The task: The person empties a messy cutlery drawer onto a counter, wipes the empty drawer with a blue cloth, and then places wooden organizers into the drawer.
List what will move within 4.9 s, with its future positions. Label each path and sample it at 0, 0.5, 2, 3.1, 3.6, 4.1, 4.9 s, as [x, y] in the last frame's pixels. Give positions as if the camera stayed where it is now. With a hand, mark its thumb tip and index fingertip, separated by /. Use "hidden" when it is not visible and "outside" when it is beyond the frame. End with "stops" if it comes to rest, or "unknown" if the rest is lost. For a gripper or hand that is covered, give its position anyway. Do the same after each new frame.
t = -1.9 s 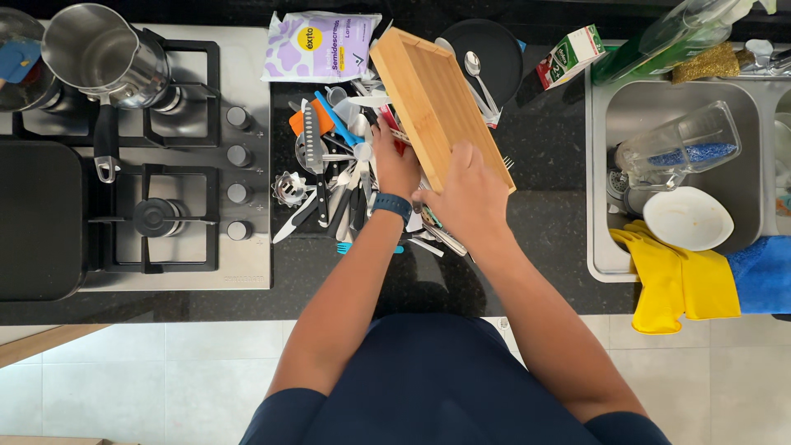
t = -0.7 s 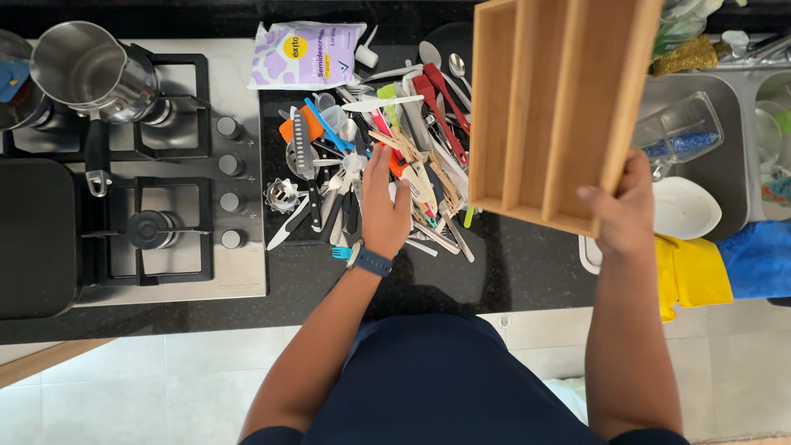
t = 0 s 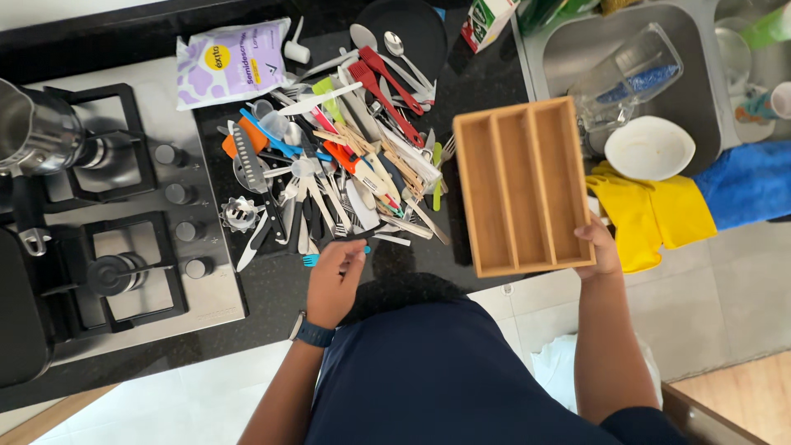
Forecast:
wooden three-slot cutlery tray: [523, 188] [527, 167] [484, 171] [484, 171] [484, 171] [484, 171] [505, 171]
thin red straw: hidden hidden [445, 244] [445, 244] [433, 243] [505, 275] [348, 184]
left hand: [360, 255]/[364, 244] [398, 281]/[405, 271] [511, 342]/[512, 336] [442, 257]/[441, 254] [425, 249]/[426, 243] [481, 277]/[481, 278] [366, 218]/[353, 210]
right hand: [574, 237]/[563, 199] [572, 211]/[575, 201] [559, 364]/[557, 359] [457, 280]/[458, 271] [453, 276]/[453, 268] [491, 277]/[487, 275] [539, 216]/[560, 199]

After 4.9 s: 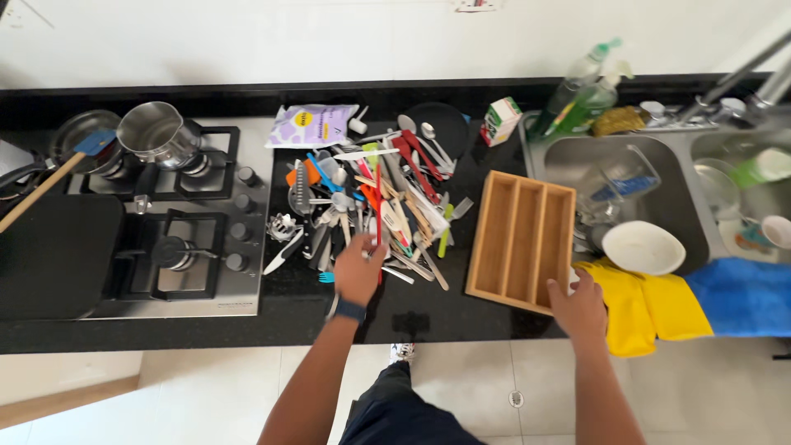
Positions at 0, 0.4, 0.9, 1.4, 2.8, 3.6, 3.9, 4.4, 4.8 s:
wooden three-slot cutlery tray: [523, 242] [524, 252] [655, 375] outside outside outside outside outside outside
thin red straw: [378, 213] [398, 184] hidden hidden hidden hidden hidden hidden hidden
left hand: [387, 247]/[377, 240] [409, 226]/[400, 215] [486, 252]/[475, 229] outside outside outside outside outside outside
right hand: [551, 280]/[573, 271] [560, 288]/[567, 297] outside outside outside outside outside outside outside

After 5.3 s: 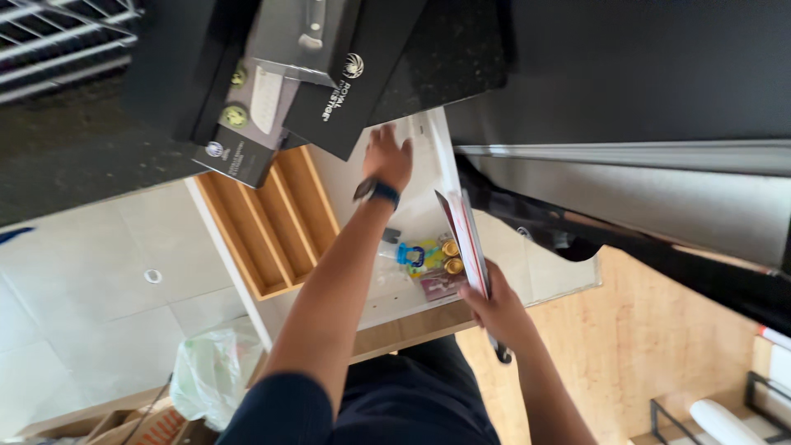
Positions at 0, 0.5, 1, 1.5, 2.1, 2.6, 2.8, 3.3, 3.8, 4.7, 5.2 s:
bundle of paper-wrapped chopsticks and straws: [467, 242] [497, 263] [384, 283] outside outside outside outside outside outside stops
long black-handled knife: [476, 272] [500, 294] [396, 307] outside outside outside outside outside outside outside outside
gray straw: [475, 241] [506, 262] [392, 280] outside outside outside outside outside outside outside outside
small white stick-shaped utensil: [420, 126] [417, 134] [369, 346] outside outside outside outside outside outside outside outside
left hand: [407, 145]/[395, 132] [409, 145]/[412, 138] [398, 349]/[388, 335] outside/[168, 444] outside outside outside outside outside outside outside
right hand: [458, 289]/[472, 263] [494, 311]/[493, 287] [394, 338]/[394, 307] outside outside outside outside outside outside outside outside

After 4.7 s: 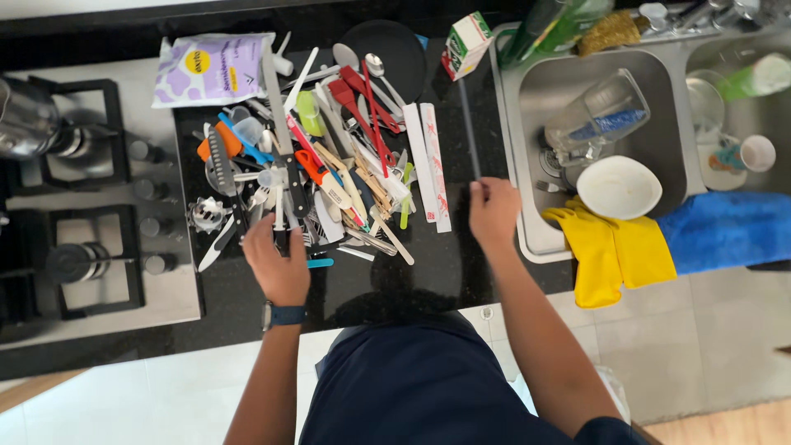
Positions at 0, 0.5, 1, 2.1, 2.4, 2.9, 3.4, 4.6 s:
gray straw: [470, 133] [419, 143] hidden hidden hidden hidden hidden hidden
left hand: [293, 228]/[270, 214] [312, 257]/[304, 246] [406, 303]/[407, 295] [741, 359]/[731, 355] outside outside outside outside
right hand: [476, 182]/[481, 183] [422, 187]/[429, 179] [477, 298]/[481, 300] outside/[730, 439] outside outside outside outside

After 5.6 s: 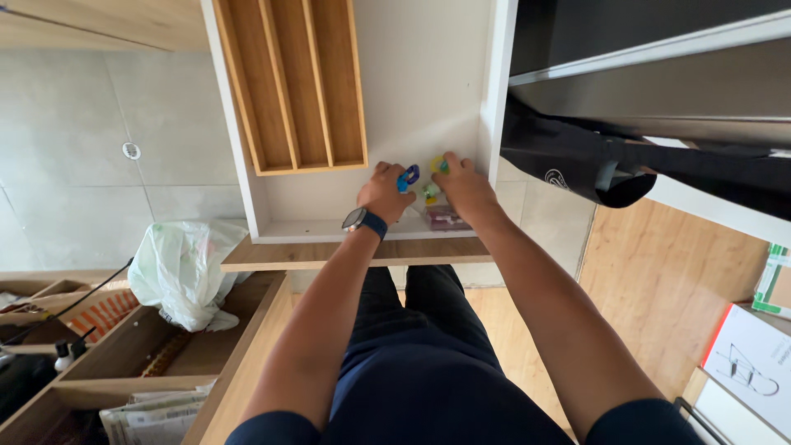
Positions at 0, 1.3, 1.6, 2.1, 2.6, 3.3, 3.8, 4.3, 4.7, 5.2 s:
blue and clear plastic baby feeder: [407, 178] [72, 337] outside outside outside outside outside stops
bunch of small bottles with green and gold caps: [441, 173] [158, 204] outside outside outside outside outside stops
left hand: [412, 200]/[404, 183] [55, 349]/[46, 338] outside outside outside unknown
right hand: [448, 190]/[435, 185] [125, 233]/[115, 197] outside outside outside unknown

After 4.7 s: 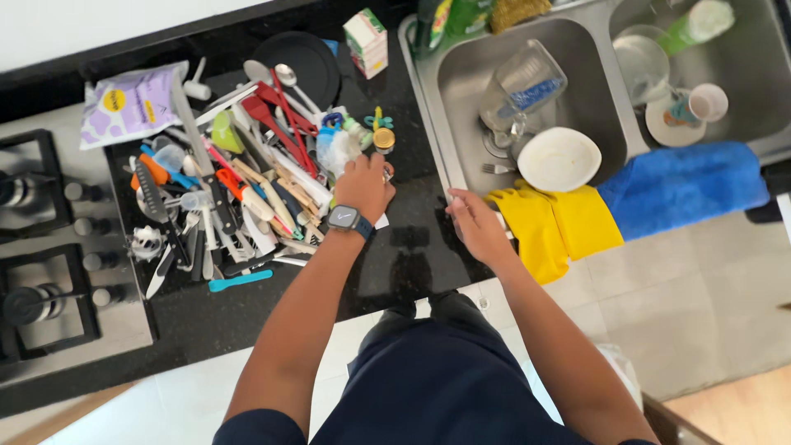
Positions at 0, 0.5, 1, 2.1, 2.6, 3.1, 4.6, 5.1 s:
left hand: [387, 187]/[380, 162] [399, 176]/[371, 151] [644, 320]/[642, 300] outside outside outside outside outside
right hand: [458, 202]/[449, 193] [531, 268]/[512, 254] [731, 364]/[710, 338] outside outside outside outside outside

